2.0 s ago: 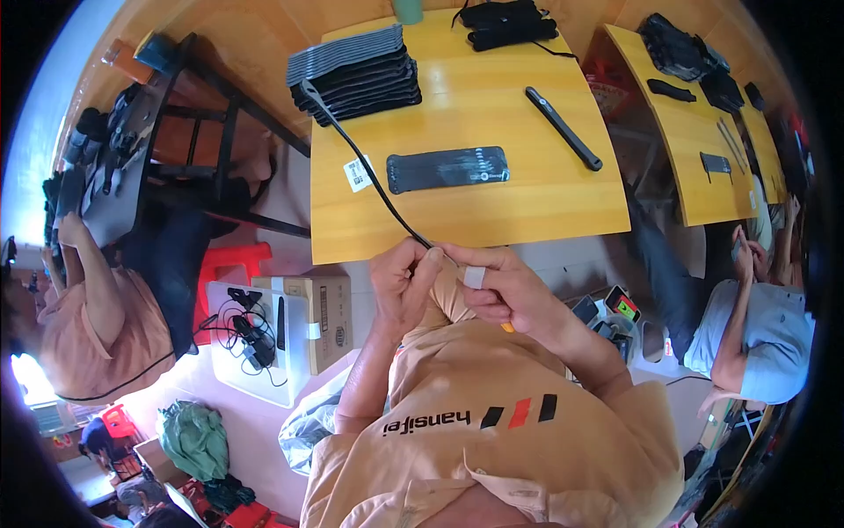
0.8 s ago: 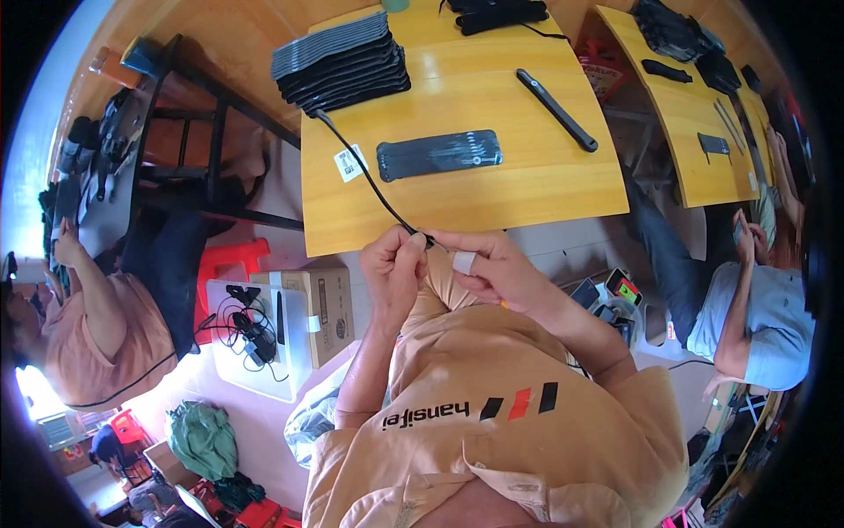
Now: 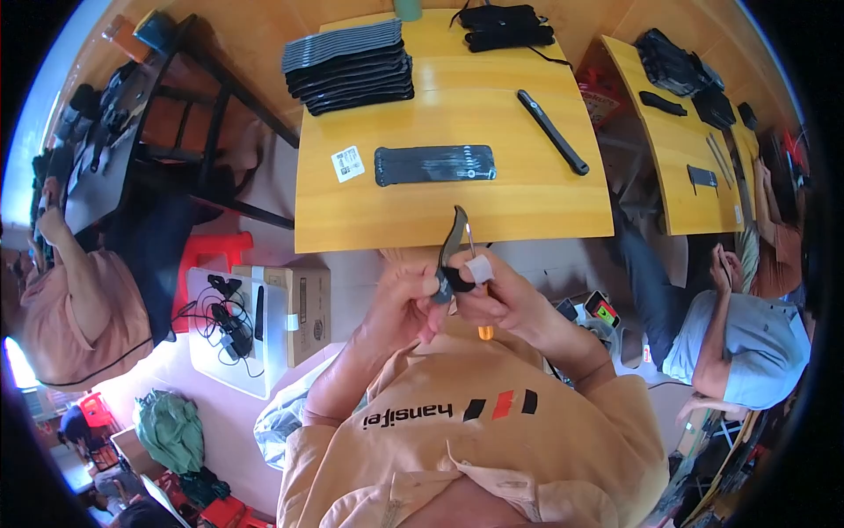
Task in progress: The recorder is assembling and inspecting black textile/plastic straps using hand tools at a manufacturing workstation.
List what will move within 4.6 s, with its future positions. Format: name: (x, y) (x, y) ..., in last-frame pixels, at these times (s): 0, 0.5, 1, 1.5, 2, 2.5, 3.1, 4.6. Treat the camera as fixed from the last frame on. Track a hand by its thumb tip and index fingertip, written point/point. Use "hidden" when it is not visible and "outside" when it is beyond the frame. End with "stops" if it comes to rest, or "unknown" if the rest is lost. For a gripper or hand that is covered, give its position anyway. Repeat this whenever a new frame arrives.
black hook-and-loop strap: (450, 247) (443, 277) (232, 253) (282, 194) (328, 211) stops
black hook-and-loop strap: (452, 251) (453, 284) (613, 189) (590, 213) (549, 199) (480, 195) (411, 244) (435, 183)
yellow-handled awl: (480, 288) (472, 289) (665, 239) (652, 248) (615, 246) (567, 251) (519, 256) (520, 183)
left hand: (429, 277)/(426, 304) (431, 271)/(426, 302) (209, 284)/(213, 308) (271, 230)/(288, 236) (322, 244)/(330, 261) (368, 246)/(392, 251) (444, 226)/(453, 222) (382, 184)/(379, 184)
right hand: (463, 278)/(478, 294) (453, 268)/(474, 291) (692, 200)/(678, 215) (654, 243)/(662, 259) (594, 248)/(607, 247) (538, 243)/(535, 230) (494, 243)/(491, 235) (495, 184)/(497, 181)

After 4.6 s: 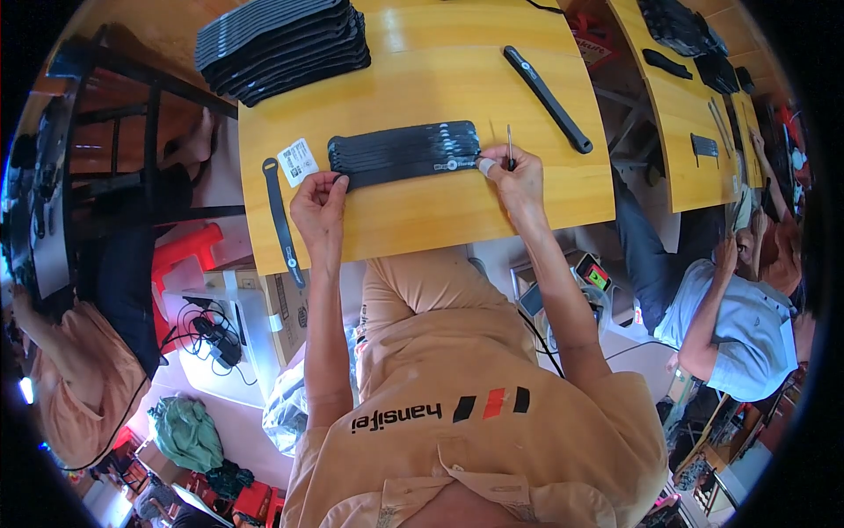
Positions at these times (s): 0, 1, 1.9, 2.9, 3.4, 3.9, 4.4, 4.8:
black hook-and-loop strap: (280, 222) (280, 222) (280, 222) (280, 213) (299, 238) (370, 256) (408, 209) (418, 198)
yellow-handled awl: (510, 161) (510, 161) (507, 159) (539, 181) (479, 237) (478, 244) (515, 209) (527, 209)
left hand: (344, 178)/(340, 178) (344, 175)/(341, 177) (343, 174)/(339, 177) (295, 218)/(275, 216) (317, 235)/(308, 228) (332, 247)/(331, 240) (331, 209)/(336, 205) (330, 206)/(332, 203)
right hand: (481, 163)/(483, 159) (482, 160)/(483, 159) (480, 161)/(483, 159) (514, 166)/(512, 163) (466, 224)/(458, 217) (446, 250)/(445, 246) (491, 198)/(486, 194) (511, 189)/(502, 186)

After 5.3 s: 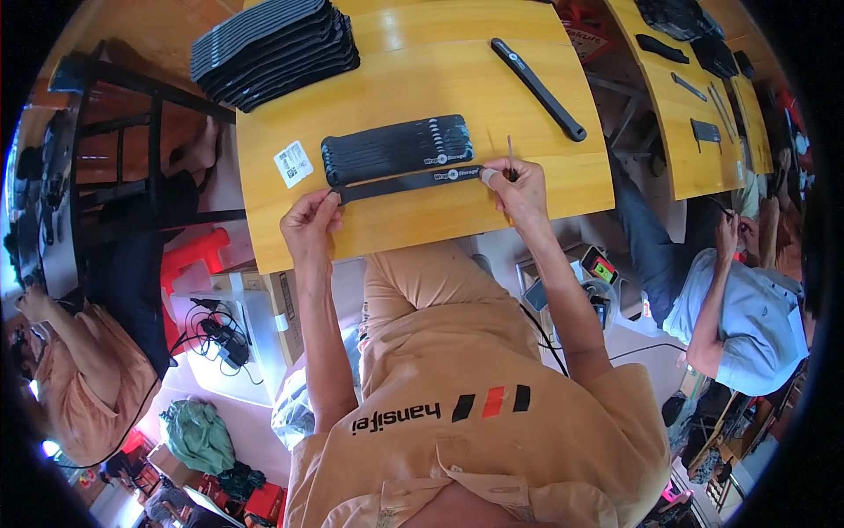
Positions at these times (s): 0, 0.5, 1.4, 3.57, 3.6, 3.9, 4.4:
yellow-handled awl: (512, 176) (506, 158) (502, 154) stops

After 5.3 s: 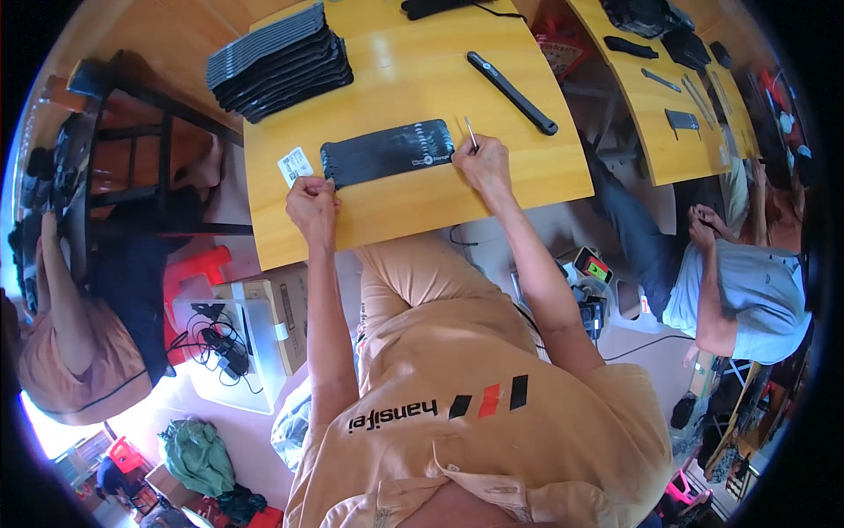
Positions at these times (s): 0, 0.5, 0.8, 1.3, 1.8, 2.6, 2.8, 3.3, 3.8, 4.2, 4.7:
sheet of overlapping black straps: (388, 152) (388, 152) (393, 150) (388, 154) (388, 151) (304, 149) (286, 177) (359, 137) (353, 175) (355, 184) (382, 234)
yellow-handled awl: (476, 147) (493, 140) (503, 118) (509, 123) stops
left hand: (327, 180)/(324, 185) (334, 162)/(320, 154) (371, 163)/(339, 138) (329, 148)/(301, 164) (335, 139)/(325, 159) (193, 188)/(214, 205) (214, 212)/(228, 229) (251, 211)/(285, 200) (304, 223)/(308, 203) (300, 218)/(302, 201) (375, 212)/(382, 191)
right hand: (460, 156)/(462, 159) (492, 147)/(488, 131) (498, 125)/(491, 102) (465, 136)/(459, 112) (457, 128)/(454, 110) (486, 125)/(481, 106) (484, 118)/(480, 101) (397, 149)/(381, 128) (418, 157)/(404, 138) (432, 113)/(419, 115) (368, 147)/(357, 148)

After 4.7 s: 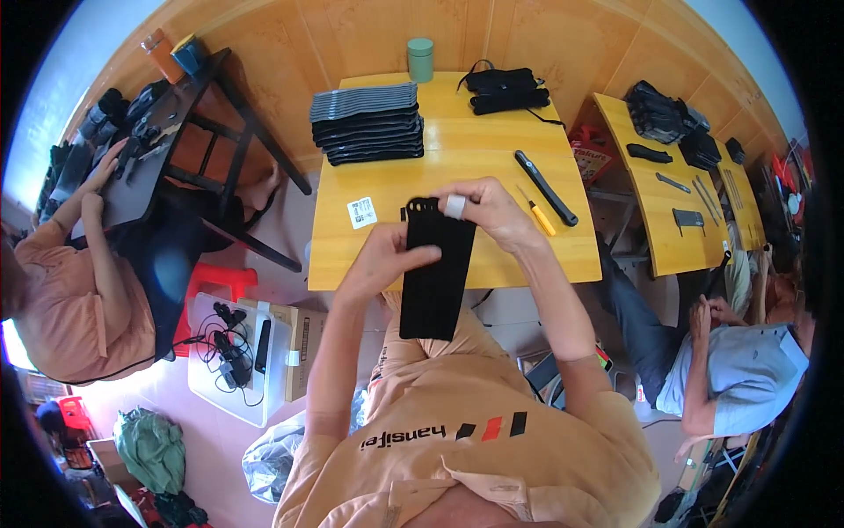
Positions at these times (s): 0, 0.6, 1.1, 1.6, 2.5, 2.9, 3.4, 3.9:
sheet of overlapping black straps: (437, 269) (422, 214) (414, 201) (371, 111) (362, 102) (363, 106) (362, 104) (361, 99)
left hand: (433, 253)/(439, 241) (378, 205)/(378, 195) (357, 204)/(356, 202) (316, 111)/(312, 119) (315, 106)/(305, 115) (319, 112)/(309, 120) (318, 107)/(306, 108) (319, 97)/(303, 97)
right hand: (442, 202)/(431, 201) (477, 226)/(473, 227) (478, 184)/(472, 202) (429, 95)/(433, 105) (404, 86)/(414, 80) (406, 94)/(413, 86) (409, 90)/(411, 82) (409, 84)/(410, 77)

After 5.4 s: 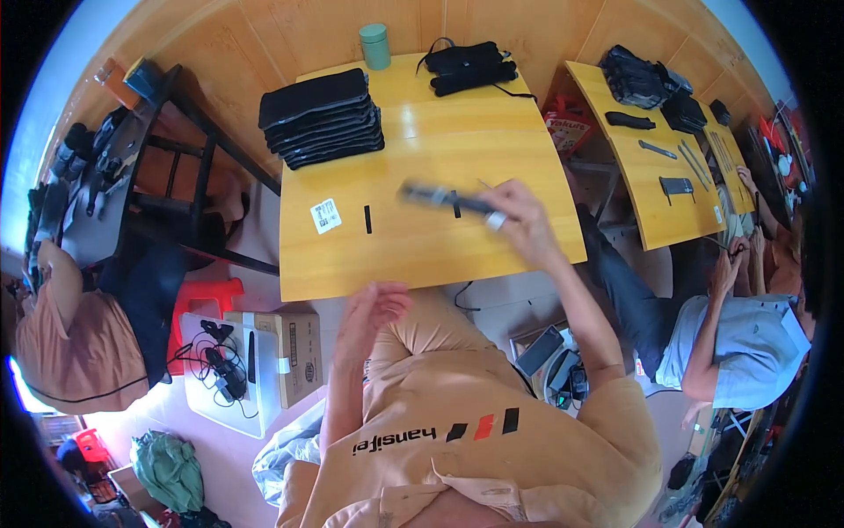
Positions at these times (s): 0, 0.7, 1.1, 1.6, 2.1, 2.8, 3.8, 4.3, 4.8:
yellow-handled awl: (501, 201) (506, 194) (475, 245) (444, 305) (446, 309) (447, 314) stops
narrow stack of black straps: (455, 201) (378, 257) (346, 256) (335, 263) (325, 264) (316, 264) (311, 268) (310, 270) (304, 274)
left hand: (373, 282)/(402, 286) (392, 276)/(406, 265) (373, 275)/(385, 260) (362, 274)/(373, 262) (370, 275)/(370, 258) (373, 277)/(366, 256) (370, 280)/(363, 257) (372, 283)/(362, 262) (383, 288)/(366, 263)
right hand: (493, 219)/(483, 198) (506, 203)/(508, 182) (473, 248)/(459, 234) (449, 308)/(412, 278) (445, 309)/(414, 276) (434, 308)/(410, 273) (432, 311)/(407, 273) (430, 312)/(407, 273) (435, 306)/(408, 274)

